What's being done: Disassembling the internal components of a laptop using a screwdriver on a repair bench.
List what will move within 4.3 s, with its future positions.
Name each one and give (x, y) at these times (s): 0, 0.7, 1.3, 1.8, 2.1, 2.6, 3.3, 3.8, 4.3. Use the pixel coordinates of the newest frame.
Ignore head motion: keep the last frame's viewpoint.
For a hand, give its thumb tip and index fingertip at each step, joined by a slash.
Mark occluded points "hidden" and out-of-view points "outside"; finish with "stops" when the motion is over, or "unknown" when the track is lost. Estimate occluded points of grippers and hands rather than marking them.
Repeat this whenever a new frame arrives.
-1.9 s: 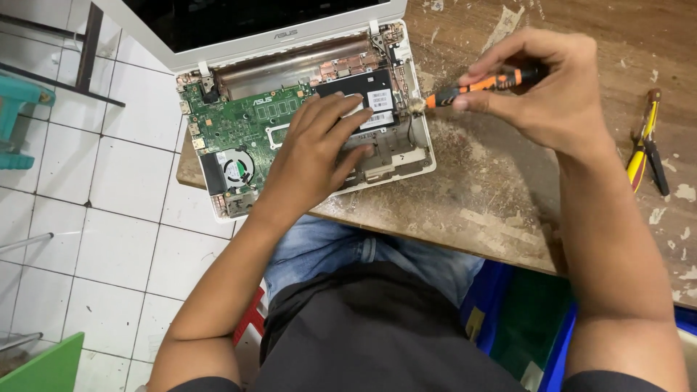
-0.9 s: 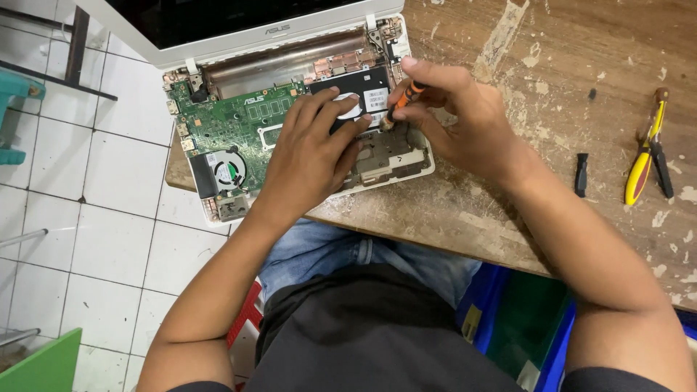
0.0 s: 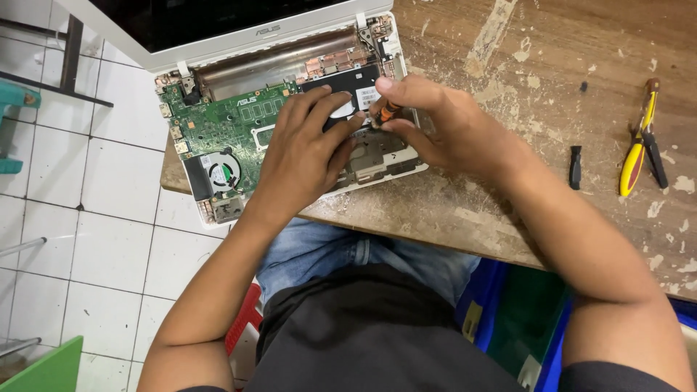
right hand: (387, 126)/(387, 88) (373, 140)/(395, 98) (383, 130)/(397, 87) (379, 134)/(396, 93) (373, 132)/(394, 95) (378, 129)/(403, 84) (377, 130)/(382, 97) (376, 130)/(386, 89) (376, 130)/(385, 85)

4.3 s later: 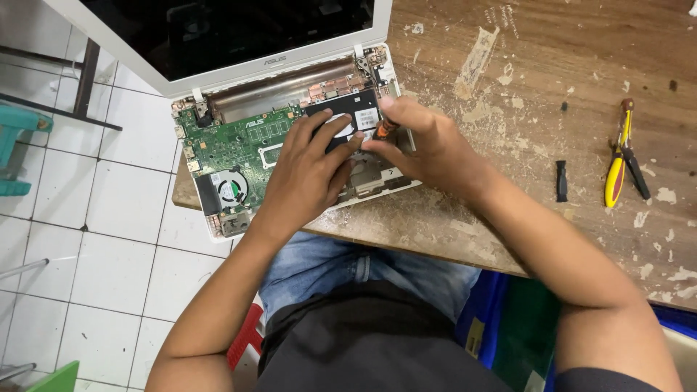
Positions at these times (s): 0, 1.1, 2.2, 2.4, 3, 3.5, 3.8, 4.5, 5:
orange and black screwdriver: (384, 127) (384, 124) (381, 133) (384, 127) (378, 136) (382, 129) (389, 126) (465, 125) (450, 124)
left hand: (352, 162)/(359, 143) (352, 165)/(359, 141) (352, 161)/(359, 142) (352, 160)/(359, 141) (353, 159)/(360, 142) (353, 161)/(360, 144) (352, 162)/(359, 143) (410, 159)/(404, 135) (405, 160)/(396, 141)
right hand: (374, 148)/(381, 108) (373, 144)/(382, 100) (374, 146)/(374, 109) (373, 144)/(379, 106) (371, 151)/(374, 113) (369, 148)/(371, 110) (373, 146)/(392, 102) (439, 144)/(496, 79) (425, 142)/(464, 95)

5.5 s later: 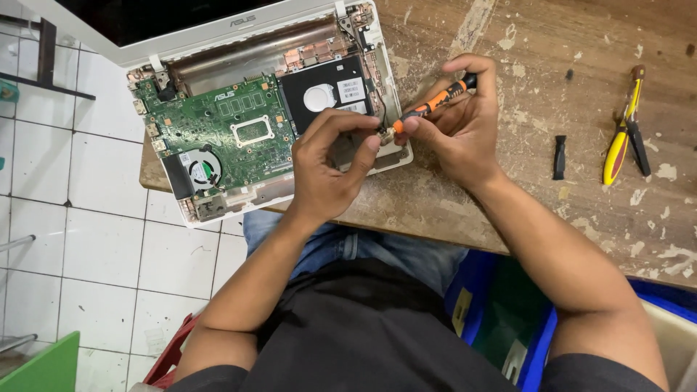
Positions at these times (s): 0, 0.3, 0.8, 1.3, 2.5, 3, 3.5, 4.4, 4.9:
orange and black screwdriver: (432, 105) (430, 108) (438, 97) (436, 94) (438, 4) outside outside (348, 8) (330, 15)
left hand: (376, 138)/(377, 124) (382, 138)/(386, 137) (367, 135)/(359, 128) (372, 135)/(365, 120) (344, 150)/(330, 93) (330, 132)/(314, 60) (337, 127)/(321, 60) stops
right hand: (406, 122)/(445, 72) (398, 128)/(438, 76) (412, 108)/(453, 64) (409, 105)/(453, 63) (399, 35)/outside (335, 33)/outside (336, 30)/outside (326, 44)/outside (326, 50)/outside

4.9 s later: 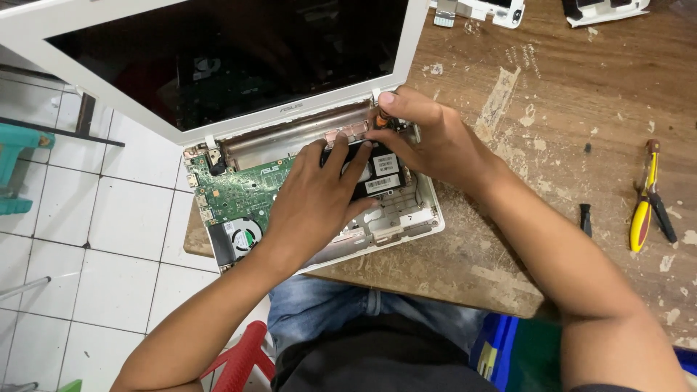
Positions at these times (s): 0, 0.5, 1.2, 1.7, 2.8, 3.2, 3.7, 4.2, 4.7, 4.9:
orange and black screwdriver: (383, 118) (386, 109) (404, 93) (397, 99) (393, 95) (390, 97) (401, 104) (402, 104) (397, 105) (401, 108)
left hand: (375, 201)/(365, 144) (374, 203)/(366, 145) (416, 109)/(415, 75) (412, 111)/(398, 94) (408, 99)/(396, 88) (410, 105)/(394, 92) (420, 123)/(396, 105) (420, 119)/(395, 101) (418, 116)/(390, 104) (420, 116)/(392, 105)
right hand: (372, 138)/(389, 100) (375, 133)/(395, 92) (385, 123)/(396, 93) (383, 129)/(375, 111) (380, 129)/(374, 100) (376, 130)/(375, 117) (375, 123)/(376, 106) (374, 125)/(380, 105) (373, 128)/(370, 111) (380, 122)/(385, 113)

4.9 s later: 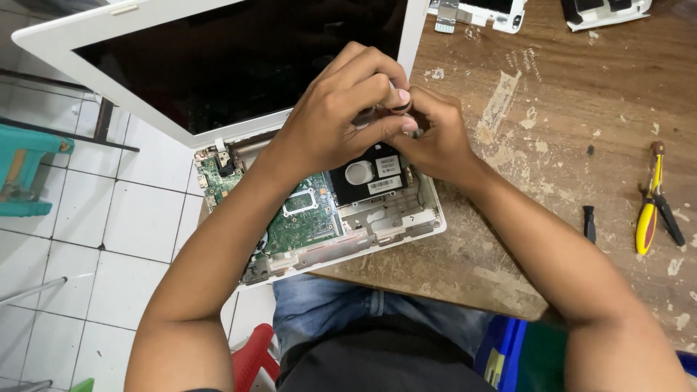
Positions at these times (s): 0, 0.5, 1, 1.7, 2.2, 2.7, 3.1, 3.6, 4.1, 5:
orange and black screwdriver: (399, 111) (395, 108) (398, 104) (432, 123) (484, 161) (477, 171) (483, 176) (484, 181) (480, 184) (486, 175)
left hand: (415, 118)/(388, 108) (414, 115)/(388, 106) (410, 113)/(387, 100) (409, 152)/(430, 95) (432, 219)/(434, 177) (438, 206)/(430, 187) (439, 211)/(432, 192) (428, 206)/(429, 197) (422, 207)/(419, 205) (420, 208)/(418, 213)
right hand: (379, 125)/(384, 116) (375, 128)/(376, 111) (371, 126)/(386, 117) (405, 152)/(422, 137) (457, 181)/(465, 163) (459, 184)/(465, 168) (463, 184)/(467, 173) (464, 186)/(468, 179) (457, 191)/(465, 184) (474, 180)/(479, 175)

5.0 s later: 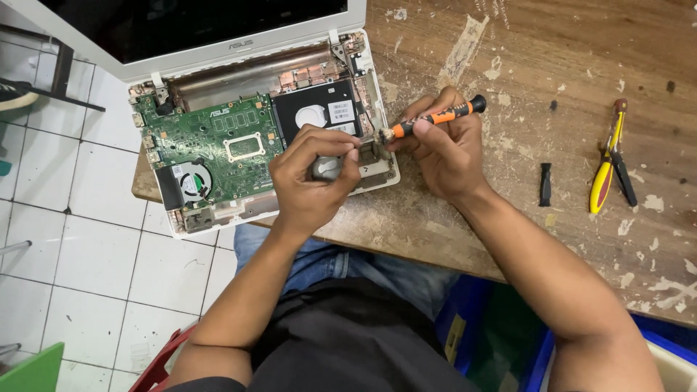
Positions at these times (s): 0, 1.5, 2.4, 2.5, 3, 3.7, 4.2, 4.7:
orange and black screwdriver: (435, 119) (422, 119) (422, 122) (416, 124) (312, 121) (293, 124) (286, 143) (291, 140)
left hand: (357, 147)/(355, 153) (350, 146)/(357, 150) (346, 160)/(335, 134) (334, 168)/(312, 130) (304, 193)/(278, 149) (299, 186)/(279, 149) (294, 188)/(281, 153) (295, 188)/(285, 159)
right hand: (421, 123)/(428, 119) (410, 128)/(418, 119) (397, 135)/(412, 123) (388, 137)/(404, 124) (315, 144)/(318, 84) (303, 142)/(292, 101) (307, 155)/(273, 131) (302, 155)/(279, 123)

